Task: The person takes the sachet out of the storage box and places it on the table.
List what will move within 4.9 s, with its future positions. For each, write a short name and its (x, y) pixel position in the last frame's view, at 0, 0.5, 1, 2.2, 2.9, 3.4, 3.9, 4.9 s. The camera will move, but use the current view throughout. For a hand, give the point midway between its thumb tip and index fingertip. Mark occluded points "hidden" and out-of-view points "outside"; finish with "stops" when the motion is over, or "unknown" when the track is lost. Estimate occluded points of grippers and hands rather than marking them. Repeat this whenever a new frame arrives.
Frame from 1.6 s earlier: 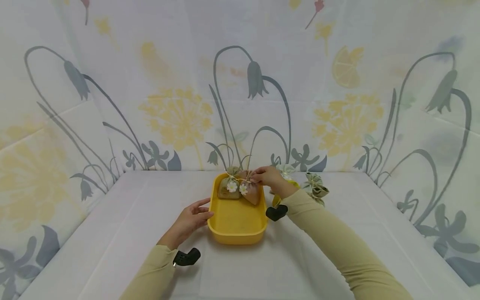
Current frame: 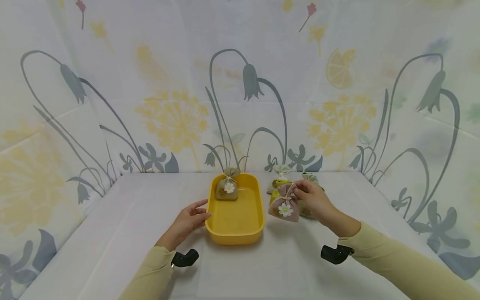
right hand: (294, 188) (295, 197) (296, 197) (287, 194) (259, 185) (244, 181) (240, 175) (235, 174)

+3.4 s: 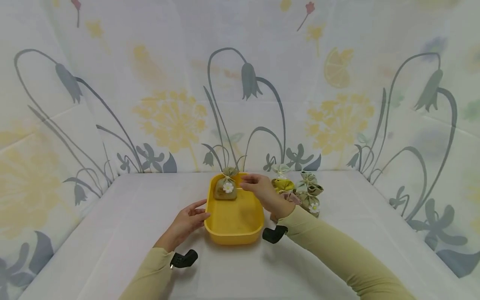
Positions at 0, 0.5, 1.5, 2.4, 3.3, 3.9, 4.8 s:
olive green sachet with white flower: (226, 188) (226, 188) (226, 190) (228, 195) (233, 206) (249, 212) (301, 210)
right hand: (243, 180) (239, 174) (234, 173) (233, 179) (240, 187) (257, 190) (313, 191)

